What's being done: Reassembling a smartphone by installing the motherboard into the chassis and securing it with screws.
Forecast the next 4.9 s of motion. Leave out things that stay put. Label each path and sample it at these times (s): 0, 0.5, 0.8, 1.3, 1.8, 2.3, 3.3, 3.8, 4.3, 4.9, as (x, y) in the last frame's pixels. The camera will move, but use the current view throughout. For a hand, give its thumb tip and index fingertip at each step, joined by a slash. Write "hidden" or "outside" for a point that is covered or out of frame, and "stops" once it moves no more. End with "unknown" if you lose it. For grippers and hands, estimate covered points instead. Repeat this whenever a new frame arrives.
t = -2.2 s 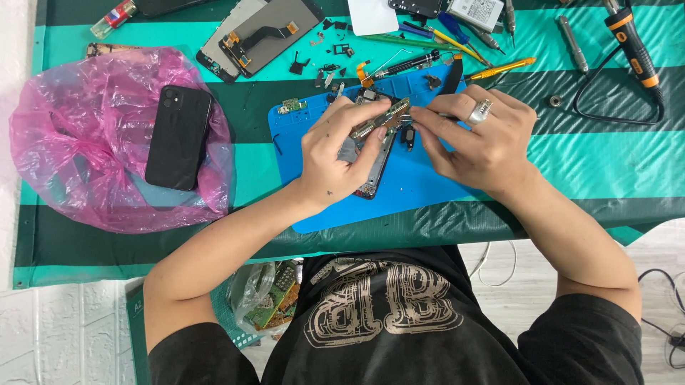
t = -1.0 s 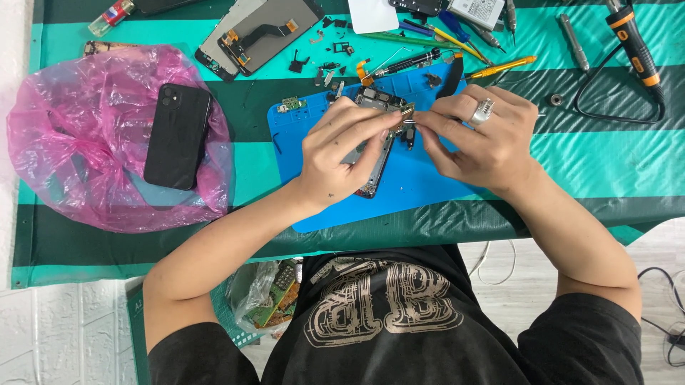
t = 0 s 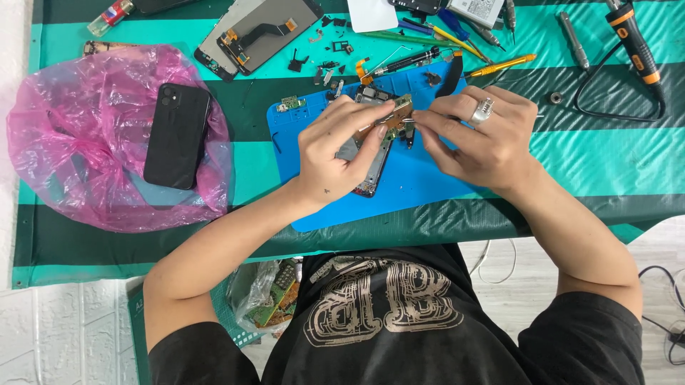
green and copper motherboard: (387, 118) (383, 118) (381, 115) (379, 110) (375, 105) (376, 107) (386, 112) (421, 62) (421, 73) (424, 66)
open smartphone chassis: (370, 158) (370, 158) (370, 158) (370, 158) (370, 158) (370, 158) (370, 158) (366, 142) stops
metal tweezers: (413, 121) (419, 120) (422, 120) (423, 121) (423, 125) (425, 122) (450, 132) (462, 136) stops
left hand: (379, 123)/(394, 107) (378, 122)/(388, 100) (379, 124)/(380, 92) (377, 120)/(376, 88) (371, 113)/(361, 99) (385, 126)/(357, 82) (387, 119)/(375, 85) (356, 112)/(356, 86) (354, 120)/(359, 83) (354, 125)/(365, 80)
right hand: (424, 114)/(418, 121) (423, 112)/(416, 107) (424, 113)/(416, 105) (419, 114)/(414, 104) (414, 119)/(410, 108) (417, 115)/(414, 102) (411, 113)/(411, 108) (449, 71)/(448, 69) (451, 74)/(444, 72) (445, 79)/(449, 63)

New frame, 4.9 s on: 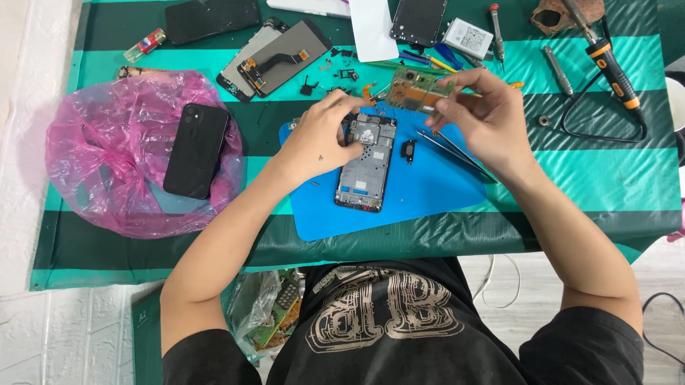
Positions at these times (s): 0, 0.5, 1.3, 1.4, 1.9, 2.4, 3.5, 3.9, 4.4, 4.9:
green and copper motherboard: (420, 91) (424, 87) (447, 68) (457, 63) (445, 91) (402, 123) (391, 141) (396, 133) (396, 129) (394, 125)
open smartphone chassis: (367, 161) (367, 162) (373, 175) (377, 176) (374, 137) (376, 145) (381, 149) (382, 150) (386, 148) (388, 144)
left hand: (358, 143)/(368, 103) (369, 145)/(368, 114) (374, 163)/(377, 128) (378, 164)/(379, 130) (372, 126)/(363, 94) (376, 138)/(373, 94) (380, 146)/(382, 111) (377, 144)/(378, 108) (378, 141)/(373, 96) (376, 141)/(377, 97)
right hand: (439, 102)/(442, 89) (440, 98)/(445, 87) (471, 80)/(477, 72) (481, 74)/(487, 66) (470, 99)/(474, 82) (426, 132)/(425, 116) (411, 151)/(417, 134) (418, 142)/(422, 122) (417, 135)/(431, 119) (417, 134)/(436, 117)

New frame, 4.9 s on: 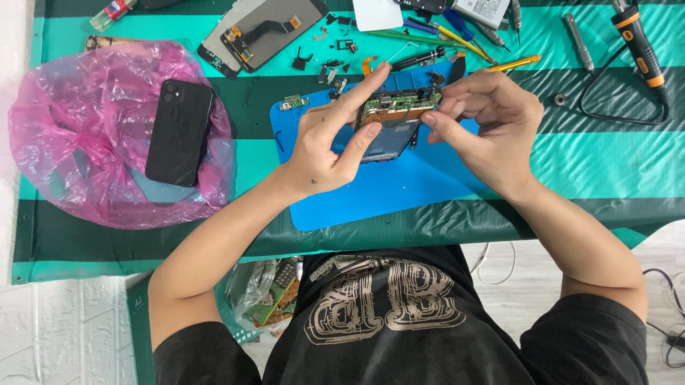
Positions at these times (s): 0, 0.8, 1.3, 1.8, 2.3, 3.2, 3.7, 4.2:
green and copper motherboard: (399, 107) (411, 128) (414, 119) (413, 111) stops
open smartphone chassis: (392, 128) (406, 138) (406, 134) (404, 129) stops
left hand: (379, 125)/(380, 74) (388, 142)/(400, 113) (381, 132)/(398, 102) (381, 130)/(388, 97) (378, 123)/(391, 90) (365, 118)/(381, 92) (381, 128)/(390, 100) (372, 116)/(385, 100)
right hand: (425, 116)/(447, 97) (427, 128)/(438, 114) (421, 125)/(432, 116) (421, 129)/(431, 104) (421, 122)/(431, 106) (420, 124)/(426, 105) (443, 114)/(441, 106) (430, 121)/(437, 101)

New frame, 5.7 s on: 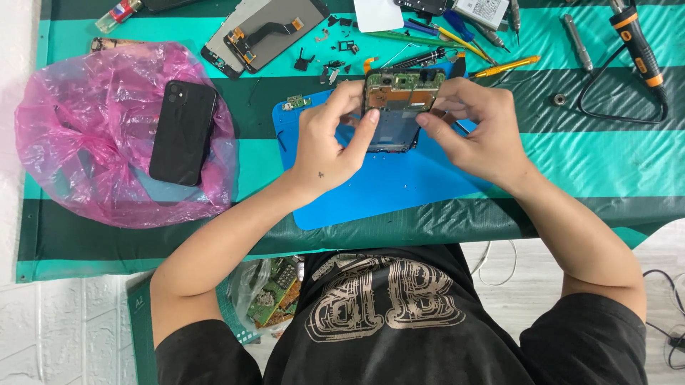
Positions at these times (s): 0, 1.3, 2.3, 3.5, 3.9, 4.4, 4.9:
green and copper motherboard: (404, 90) (419, 75) (446, 55) (436, 62) (435, 62) (437, 66) (422, 75)
open smartphone chassis: (398, 115) (408, 112) (422, 88) (417, 94) (416, 94) (418, 99) (411, 112)
left hand: (374, 109)/(380, 101) (380, 115)/(387, 105) (379, 122)/(379, 84) (386, 125)/(389, 87) (387, 126)/(389, 88) (387, 124)/(393, 95) (378, 120)/(369, 73)
right hand: (424, 115)/(432, 108) (434, 100)/(445, 111) (452, 91)/(469, 100) (450, 97)/(464, 107) (449, 97)/(460, 103) (448, 95)/(460, 103) (441, 107)/(454, 115)

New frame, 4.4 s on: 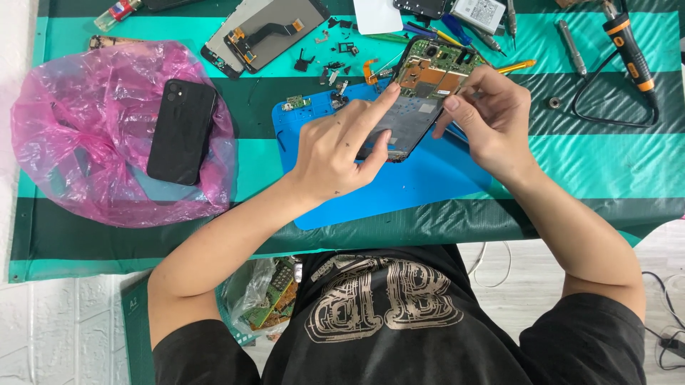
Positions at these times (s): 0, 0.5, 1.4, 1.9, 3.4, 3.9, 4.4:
green and copper motherboard: (436, 68) (421, 77) (397, 104) (395, 114) (404, 122) (387, 100) (397, 136)
open smartphone chassis: (416, 101) (410, 113) (392, 138) (391, 146) (397, 152) (379, 129) (378, 145)
metal tweezers: (455, 134) (455, 134) (455, 134) (455, 134) (455, 134) (455, 134) (464, 115)
left hand: (386, 125)/(393, 96) (378, 120)/(369, 75) (374, 109)/(377, 112) (380, 111)/(386, 107) (383, 130)/(396, 97) (369, 106)/(370, 59) (393, 163)/(400, 102)
right hand: (446, 97)/(457, 105) (440, 108)/(452, 117) (414, 120)/(428, 132) (411, 122)/(414, 128) (423, 112)/(410, 112) (448, 93)/(447, 118) (462, 115)/(448, 103)

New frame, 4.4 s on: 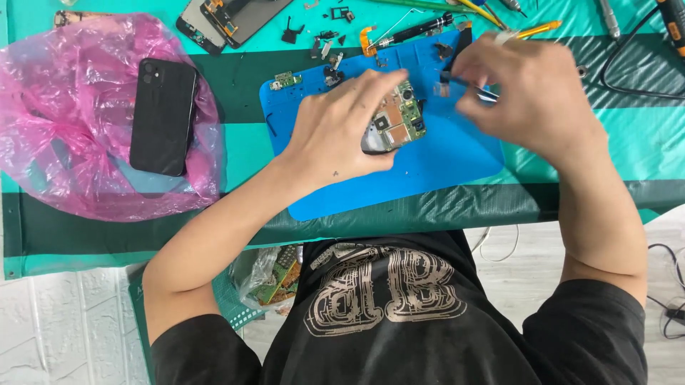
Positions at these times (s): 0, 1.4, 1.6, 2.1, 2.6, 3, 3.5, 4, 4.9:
green and copper motherboard: (399, 115) (399, 108) (399, 107) (401, 107) (400, 102) (399, 81) (396, 97) (403, 114) (409, 114)
open smartphone chassis: (378, 126) (368, 115) (367, 116) (366, 114) (367, 117) (343, 115) stops
metal tweezers: (476, 90) (444, 82) (448, 77) (451, 72) (464, 57) (452, 78) (459, 91) (469, 110) (469, 110)
left hand: (395, 145)/(402, 75) (402, 132)/(399, 74) (401, 131)/(401, 72) (401, 130)/(405, 74) (408, 123)/(401, 60) (396, 120)/(396, 58) (378, 104)/(403, 76) (390, 126)/(407, 77) (395, 133)/(410, 78)
right hand: (474, 89)/(458, 74) (408, 87)/(419, 79) (416, 84)/(420, 77) (423, 77)/(426, 80) (434, 71)/(435, 72) (438, 83)/(451, 64) (428, 92)/(432, 78) (418, 103)/(437, 93) (429, 106)/(442, 101)

